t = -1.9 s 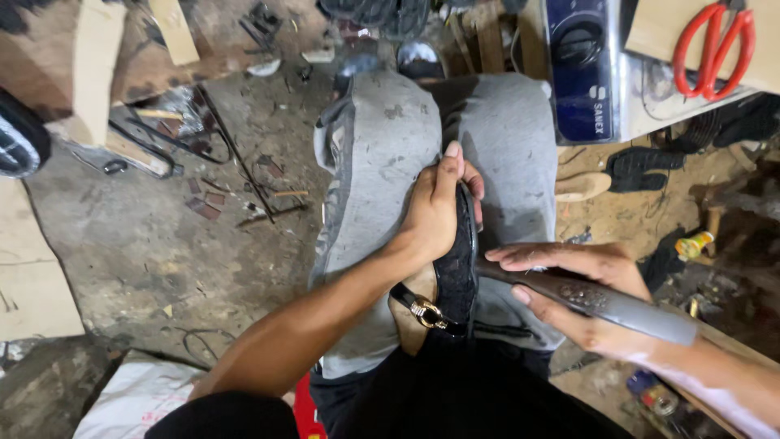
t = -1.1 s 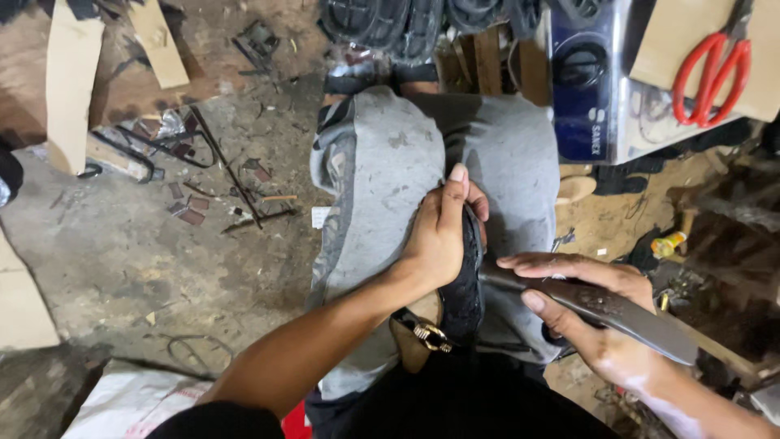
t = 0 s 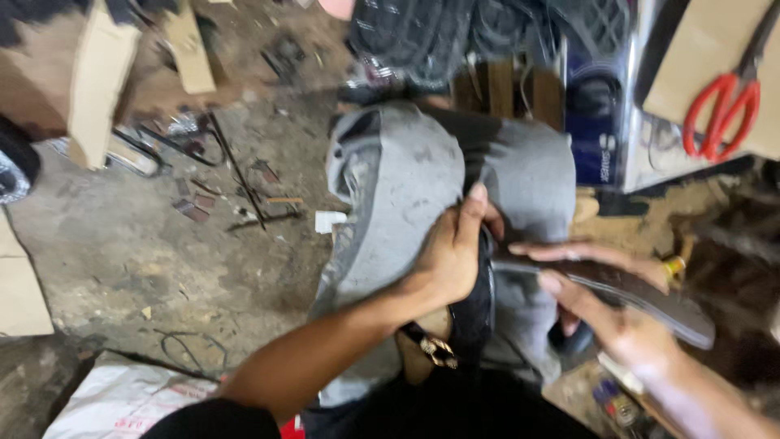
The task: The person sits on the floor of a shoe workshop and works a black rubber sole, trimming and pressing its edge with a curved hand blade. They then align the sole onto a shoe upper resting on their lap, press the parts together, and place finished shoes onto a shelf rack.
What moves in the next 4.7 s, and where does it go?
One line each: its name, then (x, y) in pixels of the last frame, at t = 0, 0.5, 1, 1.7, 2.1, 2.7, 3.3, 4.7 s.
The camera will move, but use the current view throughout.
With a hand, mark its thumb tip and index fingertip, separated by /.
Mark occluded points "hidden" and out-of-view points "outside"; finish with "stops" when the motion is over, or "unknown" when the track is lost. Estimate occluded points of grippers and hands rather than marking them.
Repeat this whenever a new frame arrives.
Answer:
black lace shoe with gold buckle on a wooden last: (463, 317) (467, 327) outside outside outside outside outside outside
cobbler's hammer with curved steel head and black handle: (587, 283) (602, 259) outside outside outside outside outside outside
left hand: (475, 189)/(495, 237) (486, 202)/(511, 242) outside outside outside outside outside outside/(438, 395)
right hand: (543, 275)/(532, 251) (556, 270)/(541, 247) outside/(743, 418) outside outside outside outside outside

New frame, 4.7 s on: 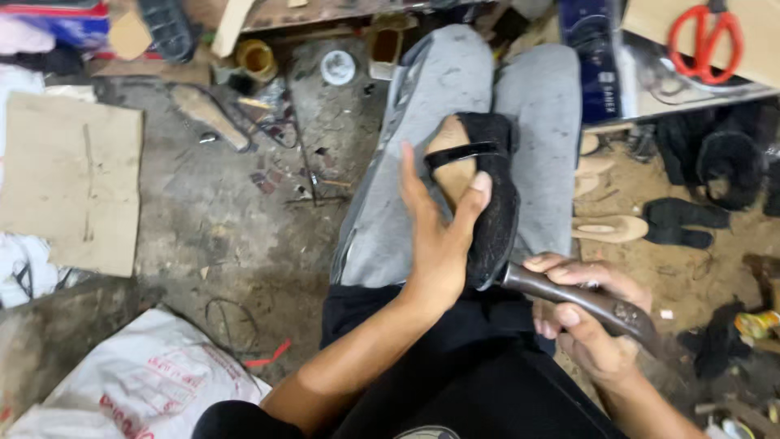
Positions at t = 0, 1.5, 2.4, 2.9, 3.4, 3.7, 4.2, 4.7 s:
black lace shoe with gold buckle on a wooden last: (484, 193) (488, 173) (485, 175) (486, 182) (486, 179) (483, 173) (472, 120) (472, 83)
cobbler's hammer with curved steel head and black handle: (583, 305) (618, 320) (618, 269) (605, 237) (596, 184) (610, 152) (581, 216) (576, 221)
left hand: (476, 176)/(420, 136) (505, 206)/(463, 183) (507, 215)/(477, 188) (503, 223)/(475, 196) (500, 219)/(484, 191) (496, 213)/(497, 188) (464, 152)/(460, 135) (480, 37)/(446, 43)
right hand: (565, 310)/(556, 274) (573, 303)/(569, 287) (567, 258)/(563, 245) (570, 227)/(563, 221) (556, 174)/(553, 173) (552, 163)/(550, 153) (559, 201)/(555, 186) (542, 206)/(542, 189)

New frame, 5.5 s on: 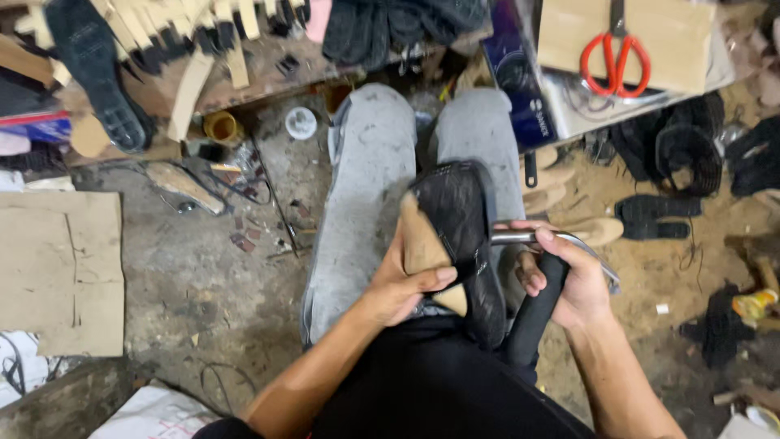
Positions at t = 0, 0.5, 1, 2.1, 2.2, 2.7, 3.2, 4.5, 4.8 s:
black lace shoe with gold buckle on a wooden last: (453, 244) (437, 254) (434, 237) (438, 236) (436, 230) (437, 211) (440, 233) (432, 245) (433, 229)
cobbler's hammer with curved steel head and black handle: (551, 256) (537, 268) (535, 236) (535, 234) (541, 229) (537, 207) (549, 197) (539, 208) (549, 189)
left hand: (445, 266)/(428, 201) (437, 186)/(454, 173) (444, 178)/(443, 173) (448, 178)/(445, 179) (449, 176)/(442, 175) (447, 168)/(440, 168) (448, 179)/(439, 185) (456, 177)/(467, 191) (461, 175)/(472, 189)
right hand: (547, 234)/(517, 227) (527, 259)/(514, 246) (505, 236)/(497, 229) (516, 234)/(505, 224) (518, 233)/(510, 224) (521, 207)/(507, 203) (541, 191)/(521, 191) (515, 208)/(504, 204) (509, 203)/(503, 197)

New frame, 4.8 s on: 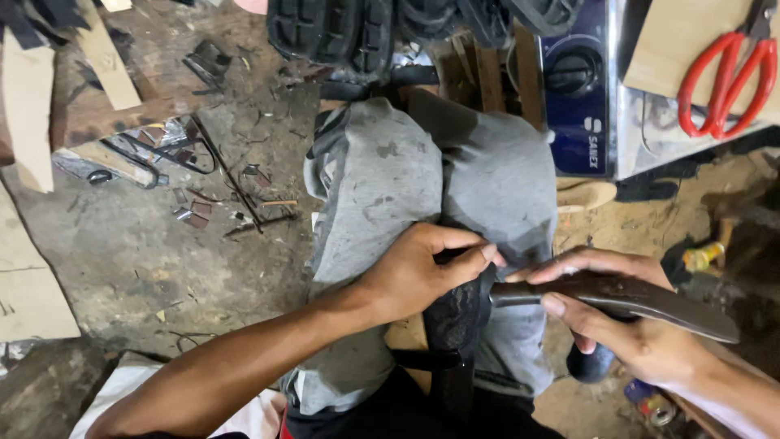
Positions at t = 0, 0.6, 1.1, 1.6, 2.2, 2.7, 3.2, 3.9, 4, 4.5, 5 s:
black lace shoe with gold buckle on a wooden last: (448, 332) (447, 337) (444, 334) (442, 332) (438, 344) (432, 331) outside outside outside outside (490, 425)
cobbler's hammer with curved steel head and black handle: (603, 296) (584, 337) (586, 318) (583, 351) (572, 330) (580, 281) (621, 426) (635, 428) (648, 434) (619, 411) (604, 427)
left hand: (491, 258)/(499, 266) (487, 253)/(494, 261) (487, 245)/(499, 252) (484, 242)/(496, 250) (464, 259)/(490, 264) (458, 234)/(482, 238) outside outside outside outside outside
right hand: (547, 302)/(537, 278) (539, 327)/(532, 301) (539, 313)/(524, 289) (528, 340)/(523, 316) (540, 321)/(530, 295) (527, 276)/(509, 252) (633, 425)/(610, 383) (614, 430)/(609, 399) (609, 432)/(606, 403) (608, 417)/(590, 381) (588, 434)/(569, 398)

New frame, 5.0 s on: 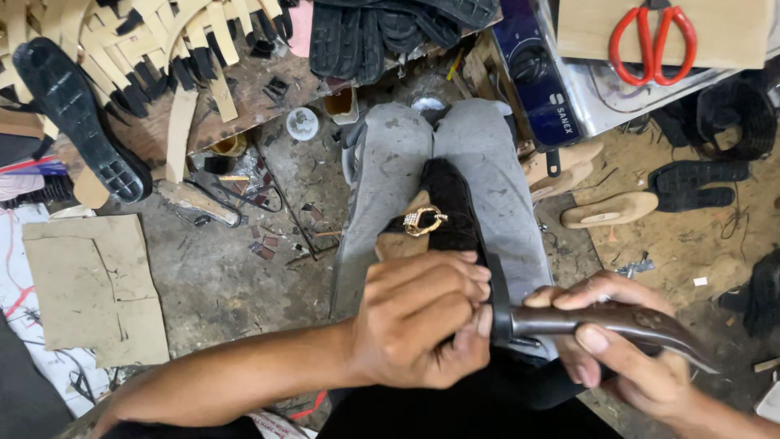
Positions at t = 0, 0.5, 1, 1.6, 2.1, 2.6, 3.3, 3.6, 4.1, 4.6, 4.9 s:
black lace shoe with gold buckle on a wooden last: (448, 244) (440, 265) (455, 236) (455, 234) (459, 232) (461, 235) (460, 233) (461, 234) stops
cobbler's hammer with curved steel head and black handle: (603, 324) (585, 320) (573, 333) (561, 311) (568, 285) (559, 254) (555, 248) (547, 234) (549, 218) (533, 182) (529, 160)
left hand: (479, 318)/(459, 316) (401, 257)/(380, 230) (458, 266)/(454, 247) (461, 270)/(456, 257) (466, 270)/(458, 257) (468, 275)/(458, 259) (467, 269)/(459, 254) (465, 273)/(459, 255) (469, 269)/(461, 252) stops
right hand: (588, 333)/(567, 305) (580, 329)/(554, 302) (559, 319)/(541, 310) (543, 297)/(524, 293) (545, 286)/(537, 280) (519, 278)/(509, 259) (526, 251)/(523, 240) (529, 225)/(517, 224) (527, 218)/(525, 211) (508, 190)/(507, 179) (491, 187)/(487, 172)

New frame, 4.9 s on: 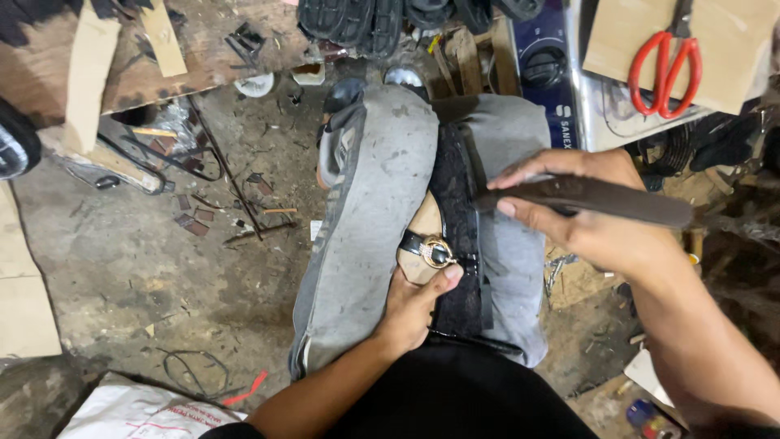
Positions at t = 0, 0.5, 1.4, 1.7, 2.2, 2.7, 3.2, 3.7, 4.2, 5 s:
black lace shoe with gold buckle on a wooden last: (451, 234) (446, 247) (449, 249) (434, 237) (446, 257) (518, 223) (576, 226) (636, 259) (666, 277) (662, 287)
cobbler's hammer with curved steel head and black handle: (579, 198) (566, 252) (568, 112) (601, 205) (529, 405) stops
left hand: (452, 272)/(442, 252) (456, 293)/(445, 271) (460, 294)/(447, 276) (437, 283)/(426, 251) (414, 318)/(424, 251) (501, 345)/(472, 177) (623, 360)/(704, 273) (679, 376)/outside (717, 390)/outside (749, 397)/outside
right hand: (508, 206)/(505, 189) (535, 232)/(522, 219) (479, 158)/(480, 149) (527, 170)/(514, 153) (557, 315)/(612, 208) (625, 192)/(609, 135) (606, 160)/(567, 140) (519, 195)/(565, 157) (531, 216)/(570, 173) (529, 225)/(532, 170)

